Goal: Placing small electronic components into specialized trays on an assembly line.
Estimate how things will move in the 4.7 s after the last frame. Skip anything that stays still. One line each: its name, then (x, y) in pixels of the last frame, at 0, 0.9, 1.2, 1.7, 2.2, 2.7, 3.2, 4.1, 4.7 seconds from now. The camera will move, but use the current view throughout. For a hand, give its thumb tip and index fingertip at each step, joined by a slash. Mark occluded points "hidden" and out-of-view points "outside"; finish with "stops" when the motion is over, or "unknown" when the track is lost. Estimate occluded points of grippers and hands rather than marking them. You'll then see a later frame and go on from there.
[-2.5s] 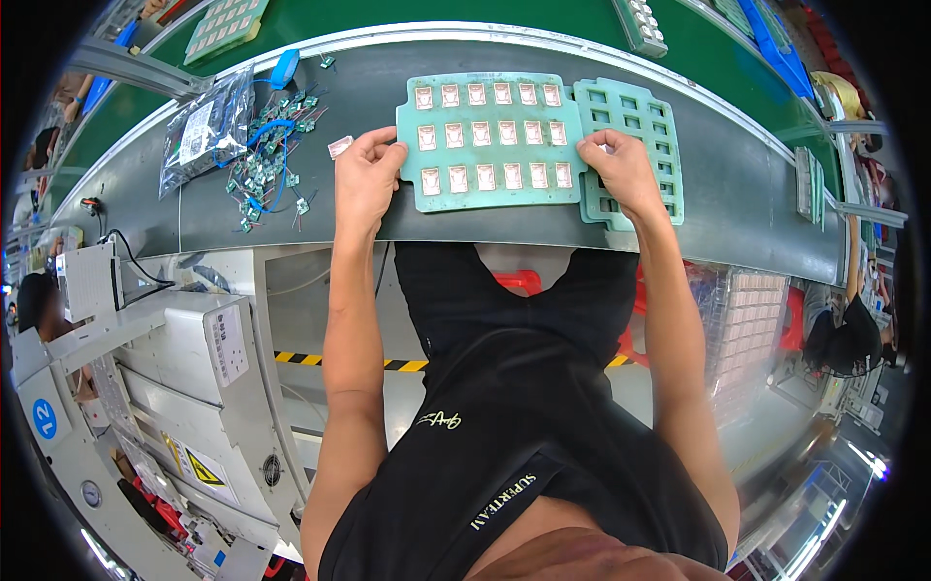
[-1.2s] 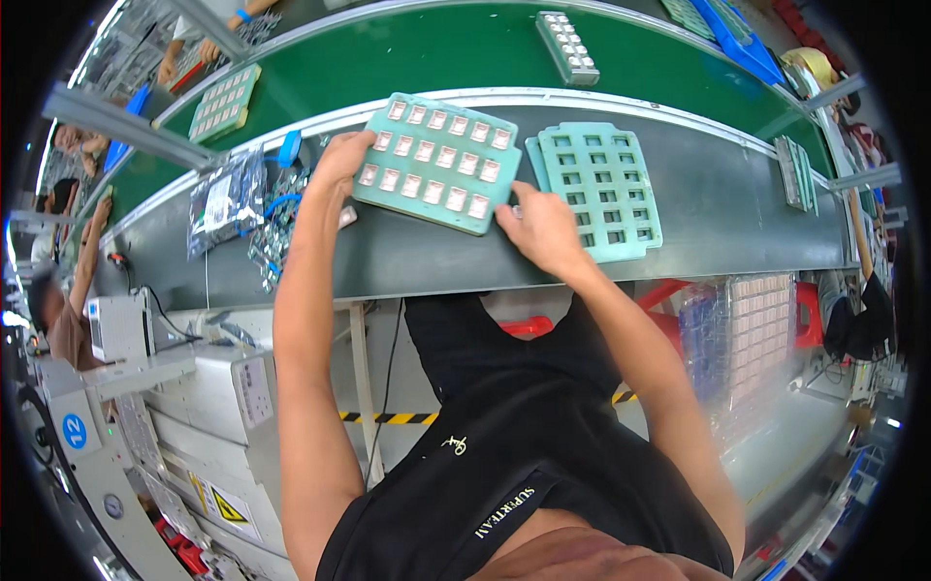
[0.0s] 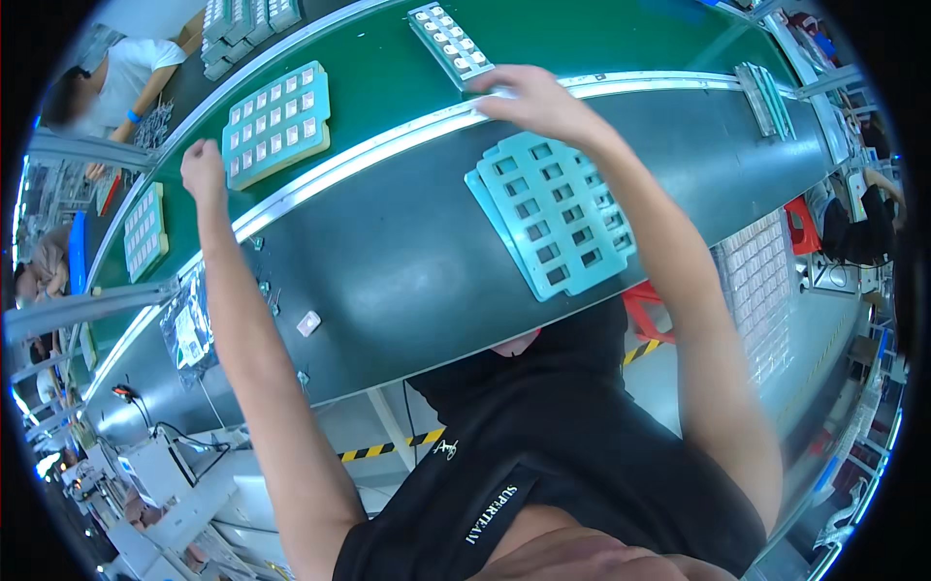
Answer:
stack of green slotted trays: (554, 212) (475, 226) (370, 265) (361, 272) stops
stack of yellow trays: hidden outside outside outside (698, 93) (655, 284) (648, 264) (583, 257) (597, 259)
small pink component: hidden hidden hidden hidden hidden hidden (652, 175) (619, 149) (604, 146)
left hand: (210, 141)/(208, 143) (437, 245)/(389, 226) (358, 295)/(327, 282) outside/(456, 18) (561, 90)/(536, 67) (531, 195)/(524, 176) (506, 148)/(479, 131) (509, 225)/(473, 190) (506, 231)/(478, 194)
right hand: (478, 108)/(475, 89) (523, 203)/(539, 200) (440, 238)/(451, 230) (631, 134)/(625, 140) (694, 146)/(685, 149) (693, 203)/(677, 206) (653, 177)/(645, 154) (631, 157)/(623, 133) (602, 156)/(609, 144)

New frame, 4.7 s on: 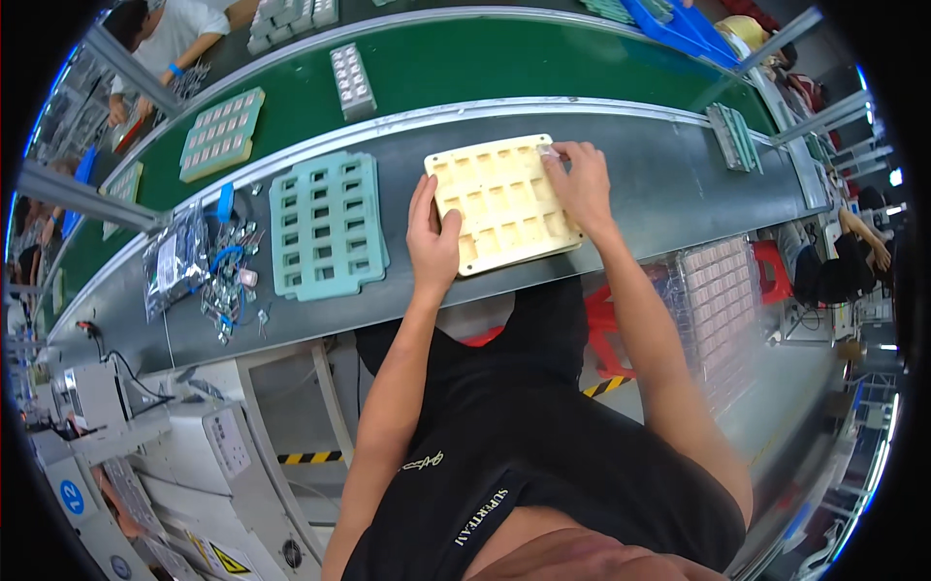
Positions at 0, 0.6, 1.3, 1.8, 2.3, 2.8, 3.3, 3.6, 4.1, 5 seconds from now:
long metal component fixture: (351, 81) (351, 81) (351, 81) (351, 81) (351, 81) (351, 81) (351, 81) (351, 81) (351, 81) (300, 98)
small pink component: (548, 153) (544, 150) (545, 148) (544, 149) (544, 149) (545, 146) (566, 136) (546, 148) stops
left hand: (451, 212)/(432, 180) (457, 211)/(441, 181) (454, 212)/(442, 181) (449, 217)/(437, 184) (446, 217)/(435, 185) (448, 217)/(436, 186) (446, 219)/(435, 187) (450, 218)/(438, 185) (335, 138)/(301, 117) (303, 138)/(264, 104)
right hand: (545, 160)/(554, 152) (548, 152)/(557, 147) (548, 154)/(558, 149) (542, 156)/(554, 152) (543, 157)/(556, 155) (545, 156)/(557, 152) (570, 142)/(561, 126) (546, 158)/(541, 139) (576, 174)/(574, 135) (606, 205)/(601, 191)

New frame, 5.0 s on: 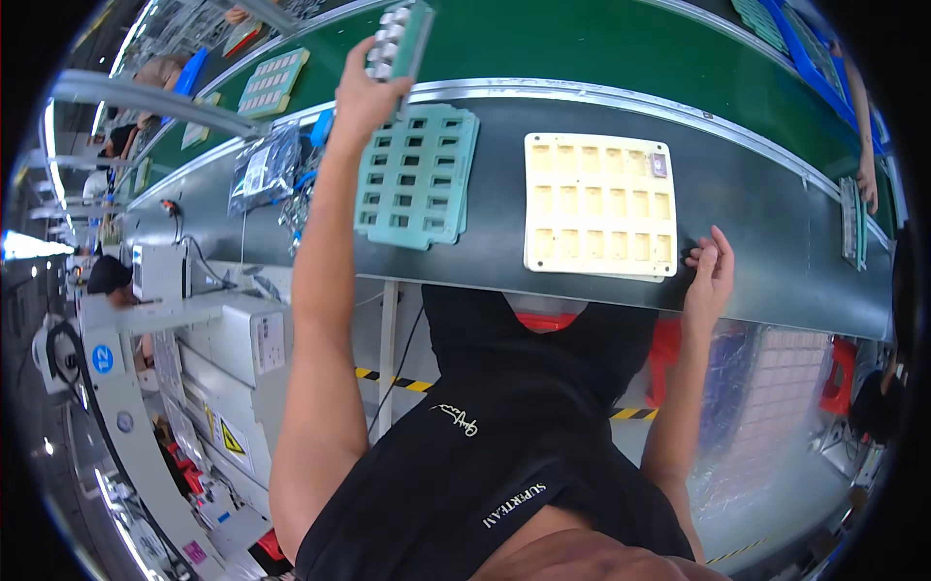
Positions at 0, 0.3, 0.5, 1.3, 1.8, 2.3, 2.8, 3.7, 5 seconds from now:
long metal component fixture: (397, 46) (392, 160) (395, 175) (398, 191) (394, 192) (394, 192) (394, 192) (407, 180) (404, 183)
narrow green strip: hidden hidden hidden (375, 181) (356, 189) (420, 157) (462, 173) (723, 228) (717, 239)
narrow green strip: (416, 44) (413, 148) (421, 161) (421, 189) (430, 180) (423, 159) (463, 176) (725, 230) (714, 245)
left hand: (405, 84)/(370, 43) (416, 191)/(374, 146) (425, 197)/(377, 159) (379, 180)/(387, 177) (357, 179)/(369, 172) (441, 189)/(448, 166) (493, 208)/(512, 198) (400, 154)/(393, 145) (389, 102)/(389, 95)
right hand: (708, 244)/(709, 226) (701, 252)/(705, 231) (570, 233)/(568, 208) (417, 225)/(425, 197) (430, 212)/(445, 180) (468, 204)/(468, 159) (502, 228)/(487, 196) (722, 246)/(731, 231) (442, 109)/(458, 110)

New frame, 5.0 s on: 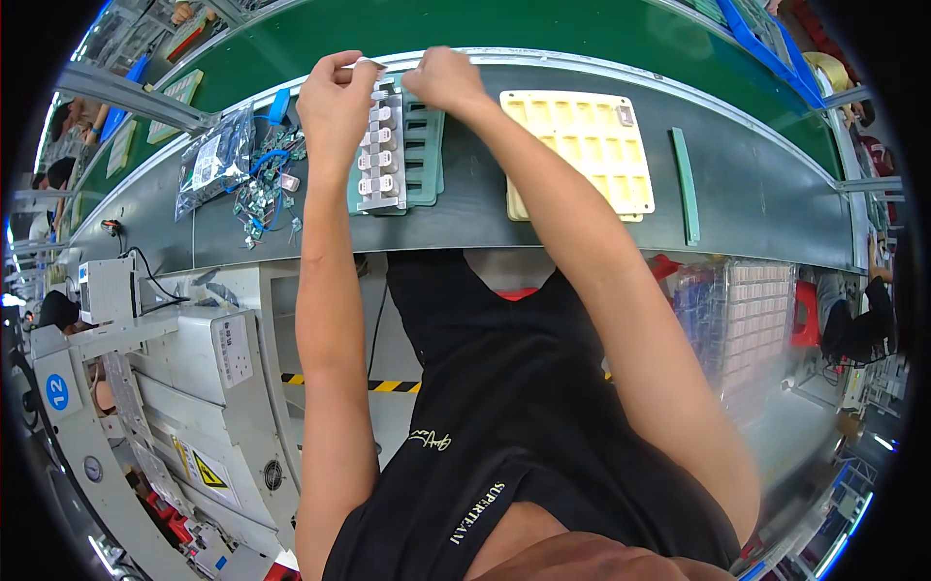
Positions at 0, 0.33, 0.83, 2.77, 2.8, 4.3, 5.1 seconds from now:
small pink component: (364, 64) (500, 98) (514, 101) hidden hidden (509, 113) (509, 113)
small pink component: (403, 80) (537, 99) (536, 109) stops
small pink component: hidden hidden hidden (545, 91) (555, 96) (555, 112) (555, 112)
small pink component: hidden hidden hidden (629, 91) (619, 96) (577, 111) (577, 111)
small pink component: hidden hidden hidden hidden hidden (379, 142) (595, 109)
small pink component: hidden hidden hidden hidden hidden (360, 145) (498, 131)
left hand: (365, 62)/(360, 61) (490, 84)/(490, 82) (509, 96)/(509, 96) (517, 81)/(515, 70) (535, 85)/(531, 76) (362, 138)/(362, 140) (485, 126)/(492, 117)
right hand: (407, 79)/(421, 81) (540, 86)/(541, 76) (534, 98)/(531, 94) (623, 87)/(621, 78) (617, 91)/(617, 85) (372, 141)/(395, 132) (604, 99)/(600, 99)

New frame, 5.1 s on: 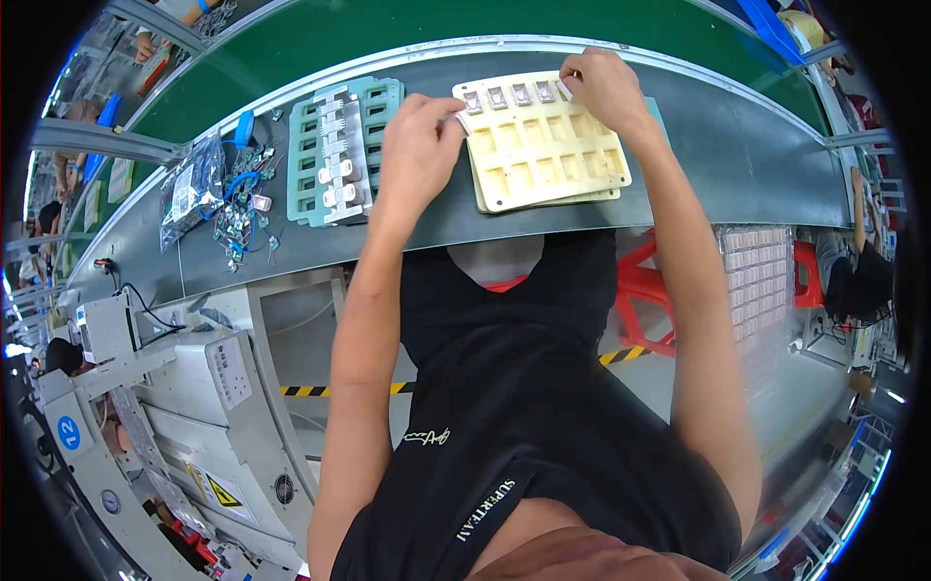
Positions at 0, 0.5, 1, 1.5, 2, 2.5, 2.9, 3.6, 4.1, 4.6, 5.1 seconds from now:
small pink component: (463, 122) (489, 129) (486, 140) stops
small pink component: (324, 176) (324, 176) (324, 176) (324, 176) (333, 171) (300, 160) (303, 159) (521, 134) (512, 136) stops
small pink component: (346, 168) (346, 168) (346, 168) (346, 168) (346, 168) (402, 117) (457, 112) (551, 113) (541, 133) (534, 131) (537, 126)
small pink component: (329, 199) (329, 199) (329, 199) (329, 199) (329, 199) (329, 199) (329, 199) (329, 199) (329, 199) (329, 199) (310, 212)
left hand: (449, 118)/(456, 108) (484, 128)/(486, 123) (473, 129)/(473, 116) (306, 164)/(307, 146) (335, 173)/(332, 168) (300, 164)/(298, 151) (299, 155)/(292, 142) (508, 120)/(505, 116) (507, 131)/(508, 117) (511, 146)/(509, 121) (313, 209)/(302, 194)
right hand: (573, 77)/(569, 77) (590, 64)/(585, 55) (573, 97)/(566, 77) (597, 94)/(588, 76) (416, 139)/(421, 127) (390, 128)/(399, 124) (368, 176)/(375, 163) (540, 113)/(553, 112) (549, 136)/(547, 124) (543, 140)/(540, 130) (551, 139)/(548, 133)

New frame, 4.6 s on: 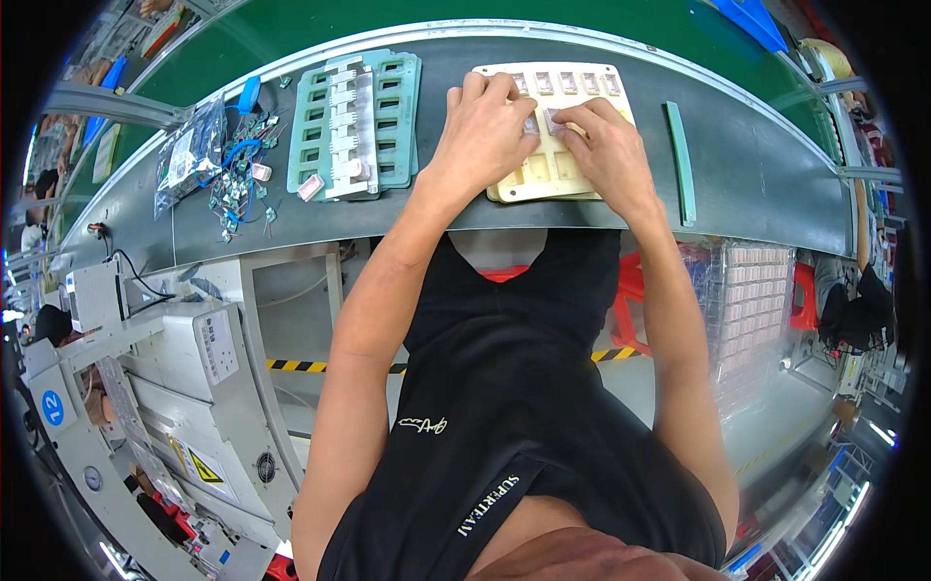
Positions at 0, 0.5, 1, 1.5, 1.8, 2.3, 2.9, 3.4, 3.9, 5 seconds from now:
small pink component: (310, 186) (310, 187) (376, 165) (593, 119) (579, 123) stops
small pink component: (354, 167) (354, 167) (354, 167) (354, 167) (354, 167) (361, 165) (350, 160) (371, 163) (510, 145) (604, 125)
left hand: (528, 134)/(528, 108) (314, 183)/(304, 167) (382, 180)/(373, 150) (387, 171)/(367, 147) (365, 176)/(339, 160) (378, 174)/(349, 158) (364, 161)/(355, 154) (371, 160)/(370, 150) (450, 127)/(453, 144) (348, 175)/(337, 163)
right hand: (563, 131)/(561, 121) (571, 131)/(568, 124) (539, 162)/(531, 136) (581, 134)/(594, 118) (580, 134)/(588, 121) (595, 129)/(594, 126) (592, 151)/(591, 132) (545, 172)/(539, 152) (513, 161)/(519, 132) (679, 162)/(695, 152)

